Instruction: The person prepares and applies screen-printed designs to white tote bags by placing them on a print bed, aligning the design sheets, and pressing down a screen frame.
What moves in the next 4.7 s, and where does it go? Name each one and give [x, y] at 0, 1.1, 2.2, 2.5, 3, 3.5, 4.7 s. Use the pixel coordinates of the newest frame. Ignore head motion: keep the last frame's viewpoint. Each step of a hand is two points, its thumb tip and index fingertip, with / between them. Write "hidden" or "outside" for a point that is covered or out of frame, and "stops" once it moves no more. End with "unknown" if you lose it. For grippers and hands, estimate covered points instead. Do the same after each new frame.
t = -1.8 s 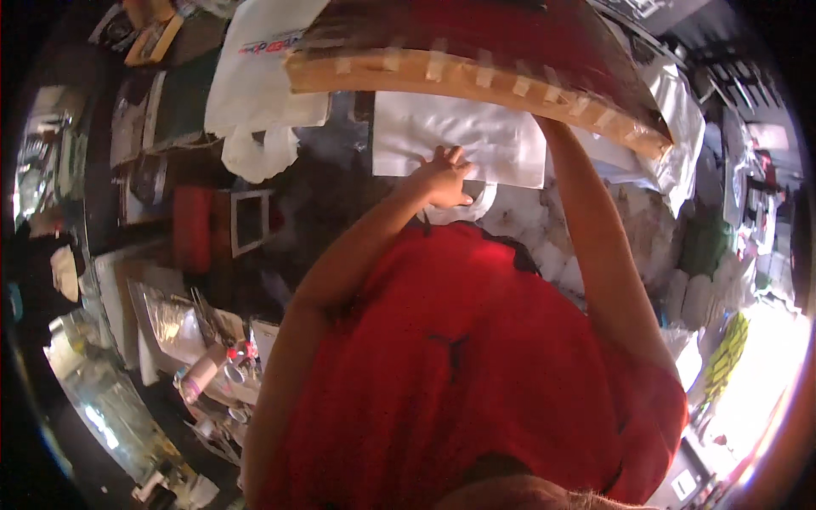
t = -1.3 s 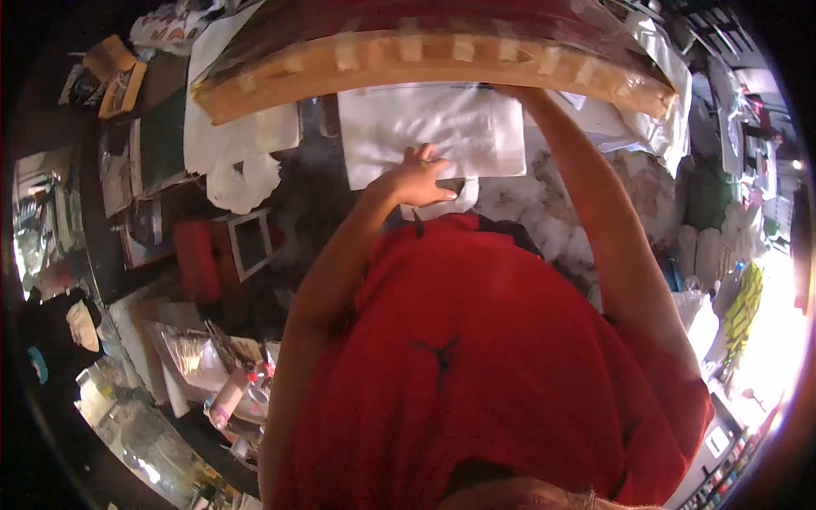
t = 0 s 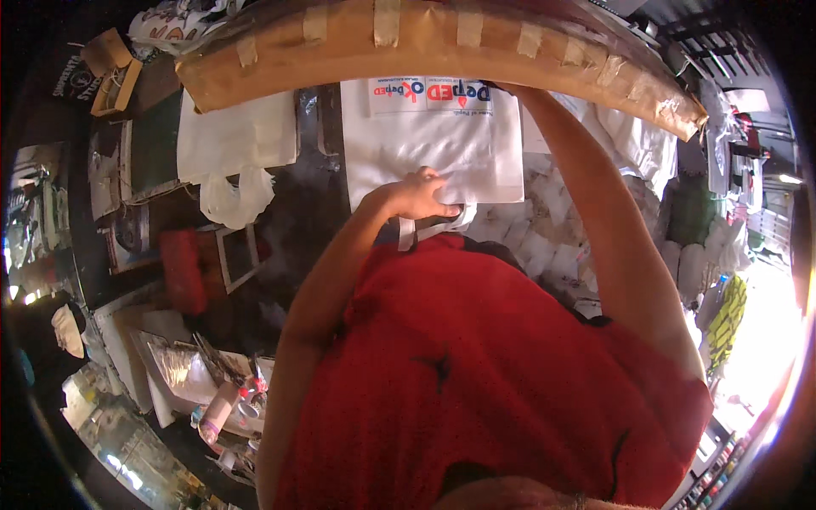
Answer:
black cloth wad: [490, 85] [387, 93] [454, 91] [420, 88] [422, 104] [381, 84] [429, 72]
translucent logo transfer sheet: [431, 98] [431, 98] [431, 98] [431, 98] [431, 98] [436, 94] [405, 89]
left hand: [455, 216]/[440, 181] [421, 216]/[415, 168] [411, 212]/[404, 169] [403, 164]/[380, 130] [383, 132]/[368, 105] [379, 133]/[366, 108] [374, 134]/[367, 109]
right hand: [480, 68]/[480, 55] [384, 87]/[379, 75] [446, 78]/[453, 70] [419, 73]/[423, 55] [421, 103]/[420, 96] [378, 77]/[381, 64] [418, 78]/[427, 63]

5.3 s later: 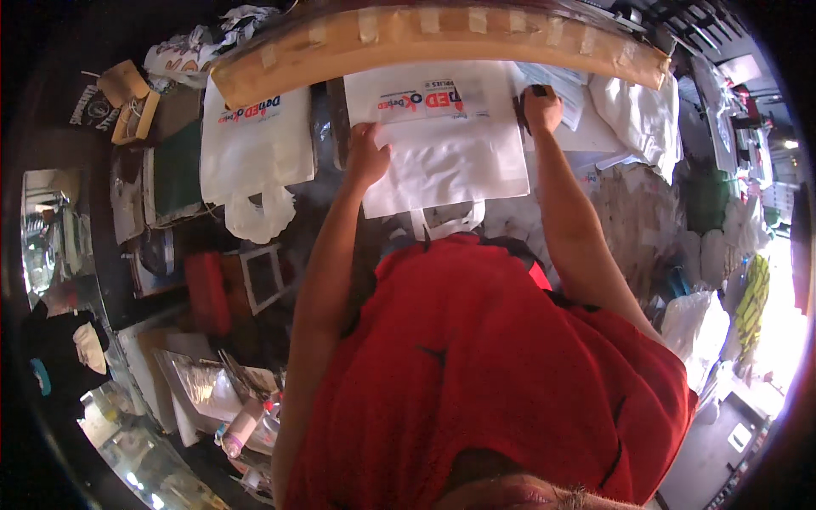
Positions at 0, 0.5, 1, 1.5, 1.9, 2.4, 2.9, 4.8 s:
white tote bag: [436, 134] [441, 130] [437, 131] [405, 141] [364, 143] [244, 117] [259, 124] [259, 124]
white tote bag: hidden hidden hidden [478, 120] [478, 120] [478, 120] [478, 120] [426, 125]
black cloth wad: [533, 97] [584, 200] [548, 186] [545, 122] stops
translucent logo transfer sheet: [561, 108] [559, 154] hidden hidden hidden hidden hidden hidden
left hand: [386, 147]/[377, 122] [390, 150]/[377, 125] [358, 203]/[343, 207] [320, 214]/[318, 209] [316, 191]/[318, 203] [235, 170]/[239, 185] [231, 188]/[233, 196] [481, 138]/[461, 87]
right hand: [529, 88]/[538, 86] [590, 180]/[598, 185] [541, 180]/[541, 172] [496, 172]/[503, 159] [441, 177]/[445, 172] [312, 139]/[323, 127] [469, 157]/[472, 151] [575, 115]/[573, 111]

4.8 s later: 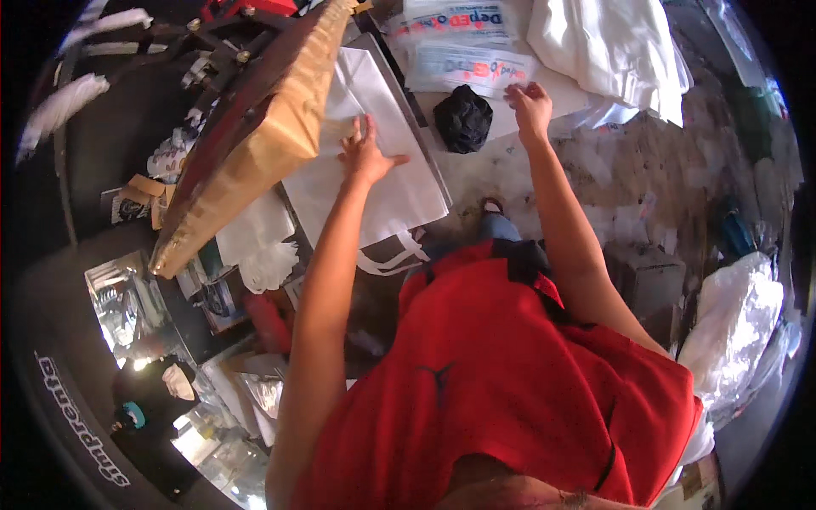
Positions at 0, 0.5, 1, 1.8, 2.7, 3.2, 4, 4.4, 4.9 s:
red heat press lid with taped edges and handle: [249, 127] [229, 151] [388, 156] [345, 146] [325, 152] [301, 199] [251, 154] stops
white tote bag: [363, 159] [384, 161] stops
translucent logo transfer sheet: [469, 69] [544, 104] [497, 131] [381, 174] [356, 165] [438, 252] [411, 289] [380, 289] [381, 255]
left hand: [405, 160]/[368, 117] [105, 312]/[83, 283] [277, 250]/[254, 271] [355, 234]/[348, 236] [338, 230]/[332, 230] [387, 367]/[410, 302] [351, 307]/[353, 288] [327, 311]/[324, 284] [331, 285]/[331, 268]
right hand: [511, 87]/[511, 81] [561, 96]/[558, 84] [502, 141]/[533, 116] [371, 218]/[361, 211] [344, 205]/[345, 201] [467, 337]/[453, 273] [484, 342]/[473, 310] [464, 322]/[454, 307] [448, 278]/[449, 273]

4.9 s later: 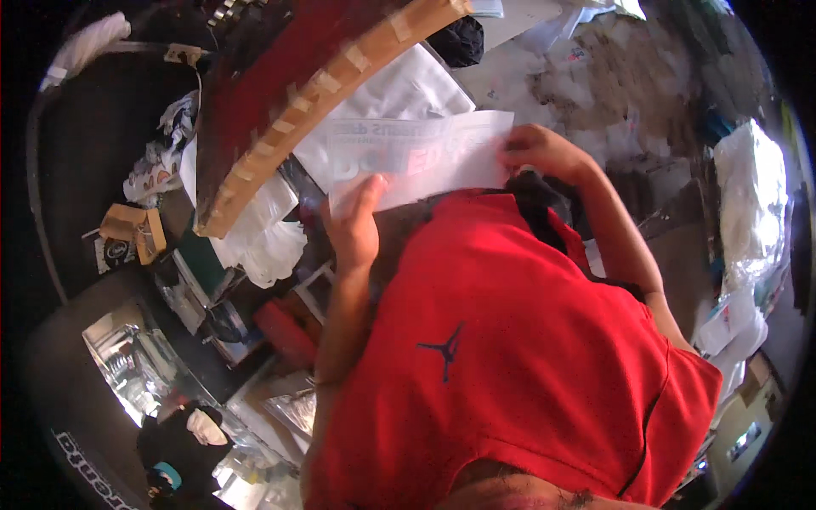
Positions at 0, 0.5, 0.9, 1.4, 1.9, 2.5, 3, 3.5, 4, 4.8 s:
translucent logo transfer sheet: [421, 156] [346, 105] [340, 105] [341, 103] [343, 78] [340, 82] stops
left hand: [373, 191]/[368, 175] [326, 115]/[314, 115] [376, 102]/[357, 77] [378, 100]/[369, 72] [388, 114]/[350, 94] [379, 110]/[345, 95] stops
right hand: [502, 161]/[499, 162] [404, 40]/[412, 30] [398, 32]/[407, 27] [380, 55]/[392, 45] [380, 45]/[391, 43] [380, 46]/[386, 29] unknown

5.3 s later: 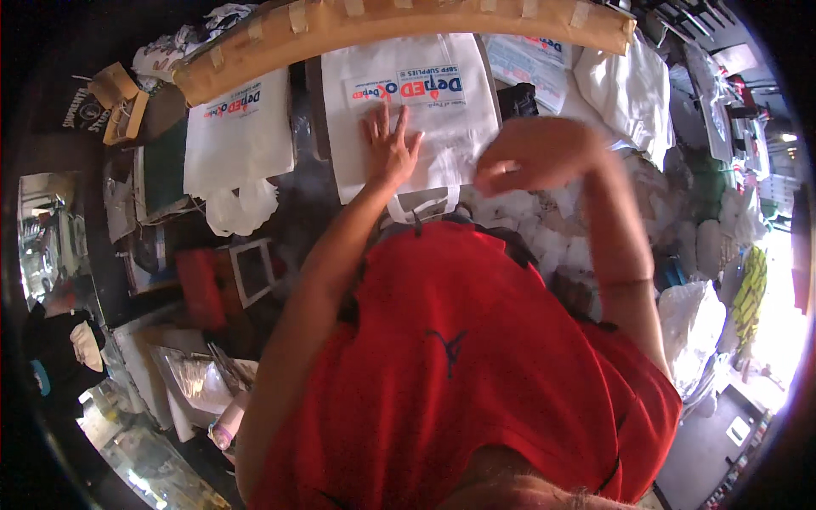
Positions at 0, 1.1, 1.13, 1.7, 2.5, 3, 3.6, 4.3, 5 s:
red heat press lid with taped edges and handle: [402, 14] [409, 13] [408, 13] [449, 66] [410, 94] [419, 93] [418, 82] stops
black cloth wad: [518, 102] [518, 102] [518, 102] [518, 102] [518, 102] [518, 102] [524, 112] [596, 162] [531, 162]
left hand: [425, 136]/[410, 107] [428, 134]/[412, 104] [430, 133]/[414, 103] [482, 332]/[512, 286] [455, 155]/[444, 106] [414, 92]/[421, 89] [438, 137]/[427, 141] outside/[593, 487] [515, 192]/[511, 116]
right hand: [490, 198]/[484, 184] [628, 91]/[631, 84] [625, 84]/[628, 76] [435, 37]/outside [424, 154]/[424, 134] [542, 73]/[533, 71] [505, 137]/[506, 110] [624, 180]/[609, 153] [528, 186]/[510, 138]

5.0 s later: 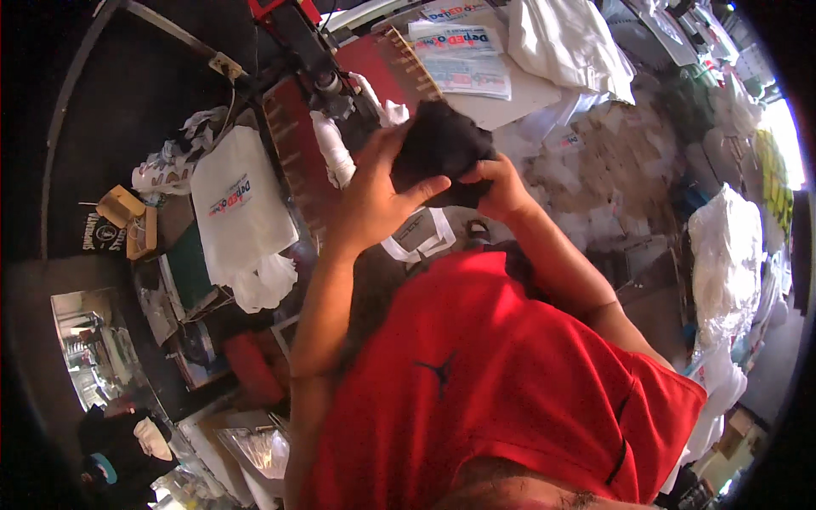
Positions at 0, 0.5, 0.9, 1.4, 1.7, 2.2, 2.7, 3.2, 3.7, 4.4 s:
black cloth wad: [442, 150] [388, 160] [406, 154] [419, 171] [409, 167] [478, 164] hidden hidden hidden hidden
left hand: [446, 182]/[414, 122] [400, 164]/[381, 143] [389, 164]/[370, 139] [432, 205]/[409, 145] [431, 191]/[406, 143] [409, 178]/[392, 141] [370, 130]/[350, 103] [365, 123]/[357, 100] stops
right hand: [466, 172]/[437, 140] [422, 170]/[433, 131] [416, 182]/[418, 133] [405, 195]/[422, 164] [394, 193]/[409, 135] [466, 168]/[459, 153] [550, 295]/[548, 284] [553, 298]/[547, 285] [551, 302]/[547, 291] [551, 294]/[547, 285]

